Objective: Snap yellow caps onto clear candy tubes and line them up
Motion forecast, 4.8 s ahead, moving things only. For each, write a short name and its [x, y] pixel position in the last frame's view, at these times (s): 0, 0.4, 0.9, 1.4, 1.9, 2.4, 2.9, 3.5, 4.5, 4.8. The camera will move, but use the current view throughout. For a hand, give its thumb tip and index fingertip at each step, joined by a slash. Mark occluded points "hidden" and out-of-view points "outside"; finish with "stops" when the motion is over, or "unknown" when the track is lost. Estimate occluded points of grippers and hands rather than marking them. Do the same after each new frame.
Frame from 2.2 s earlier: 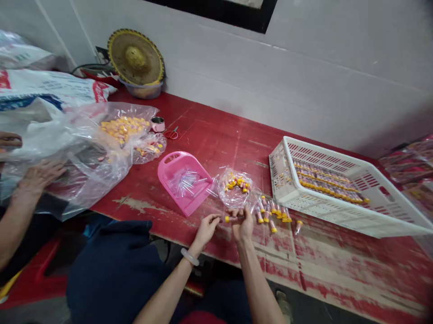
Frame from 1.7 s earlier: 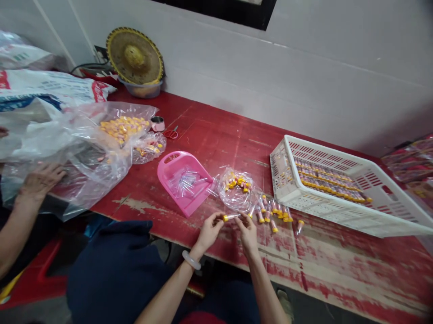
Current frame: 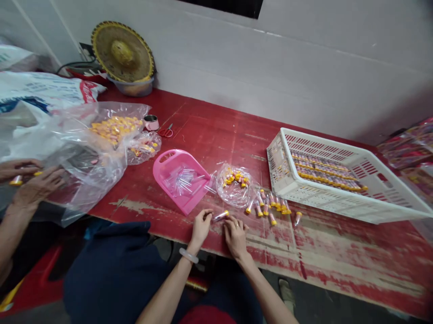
yellow-capped candy tube: [221, 216] [219, 206] hidden hidden hidden hidden hidden hidden hidden hidden
left hand: [211, 215]/[213, 212] [209, 214]/[210, 209] [208, 213]/[208, 210] [208, 214]/[209, 211] [207, 214]/[209, 211] [206, 213]/[208, 211] [208, 193]/[212, 187] [228, 198]/[222, 193] [226, 211]/[226, 200] [226, 214]/[229, 208]
right hand: [230, 226]/[227, 222] [217, 215]/[210, 205] [226, 221]/[224, 214] [229, 218]/[229, 208] [268, 197]/[279, 192] [245, 186]/[247, 186] unknown

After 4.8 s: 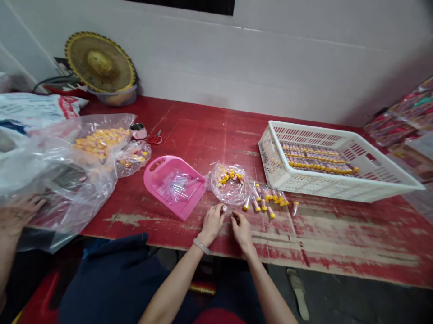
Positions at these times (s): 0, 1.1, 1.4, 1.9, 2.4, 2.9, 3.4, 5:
yellow-capped candy tube: [225, 210] [226, 209] [228, 213] [226, 212] [227, 212] [232, 213] [227, 213] [221, 220]
left hand: [223, 213]/[226, 206] [227, 213]/[224, 203] [227, 213]/[225, 206] [225, 210]/[222, 203] [225, 209]/[222, 204] [229, 215]/[229, 209] [230, 215]/[229, 206] [223, 224]/[222, 215]
right hand: [233, 217]/[231, 212] [233, 218]/[228, 213] [234, 218]/[229, 214] [235, 218]/[230, 213] [235, 218]/[230, 212] [237, 217]/[233, 209] [284, 252]/[281, 240] unknown

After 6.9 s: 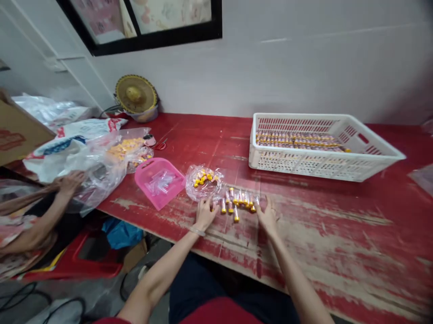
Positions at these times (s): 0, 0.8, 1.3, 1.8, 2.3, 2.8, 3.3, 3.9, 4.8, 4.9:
pink plastic scoop tray: [160, 182] [160, 182] [160, 182] [160, 182] [160, 182] [161, 180] [193, 173] [208, 174] stops
small clear bag of yellow caps: [204, 183] [204, 183] [204, 183] [205, 182] [227, 184] [249, 186] stops
bunch of yellow-capped candy tubes: [237, 204] [253, 203] [292, 200] [293, 200] [298, 199] stops
left hand: [217, 205]/[213, 195] [252, 203]/[247, 197] [295, 201]/[289, 190] [219, 172]/[210, 165] unknown

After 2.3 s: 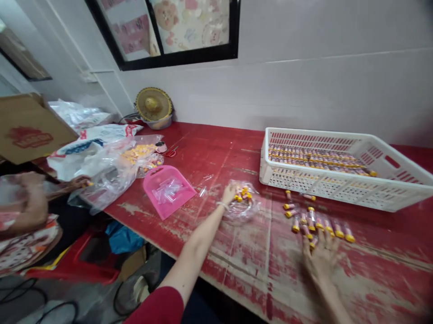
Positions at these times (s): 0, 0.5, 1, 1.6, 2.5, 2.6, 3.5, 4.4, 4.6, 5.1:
pink plastic scoop tray: [168, 190] [169, 188] [201, 183] [216, 186] stops
small clear bag of yellow caps: [236, 198] [259, 203] stops
yellow-capped candy tube: hidden hidden hidden hidden [243, 233] [244, 241] [235, 237] [252, 236] [250, 225] [248, 230]
right hand: [308, 237]/[322, 227] [304, 238]/[319, 231] [304, 236]/[318, 230] [300, 237]/[321, 229] [295, 228]/[309, 220] [276, 217]/[277, 208] [265, 211]/[263, 210] [257, 234]/[255, 233] [257, 228]/[253, 227] [248, 241]/[249, 234]

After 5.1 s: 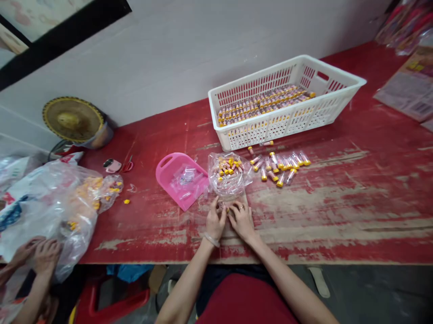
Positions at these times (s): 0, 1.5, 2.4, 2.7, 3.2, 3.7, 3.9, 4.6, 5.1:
yellow-capped candy tube: [225, 205] [222, 206] [219, 206] [222, 205] [223, 206] [223, 206] [225, 208] [227, 205] [234, 208]
left hand: [224, 209]/[220, 198] [224, 211]/[218, 203] [223, 209]/[212, 202] [224, 209]/[222, 203] [222, 209]/[220, 204] [226, 210]/[216, 201] [227, 210]/[216, 202] [226, 207]/[222, 202] [224, 216]/[222, 207]

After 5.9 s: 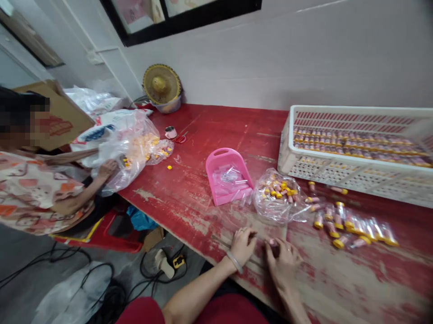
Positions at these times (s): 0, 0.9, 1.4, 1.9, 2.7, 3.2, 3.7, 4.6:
yellow-capped candy tube: [271, 241] [269, 235] [268, 236] [272, 234] [280, 238] [283, 236] hidden hidden
left hand: [254, 238]/[258, 233] [253, 234]/[257, 232] [253, 234]/[257, 232] [253, 235]/[258, 232] [254, 235]/[258, 233] [253, 234]/[258, 233] [253, 233]/[257, 232] [245, 207]/[244, 197]
right hand: [268, 241]/[273, 237] [269, 238]/[270, 233] [267, 238]/[269, 235] [269, 237]/[272, 228] [280, 241]/[284, 230] [284, 241]/[291, 230] [307, 228]/[332, 220] [268, 195]/[264, 192]

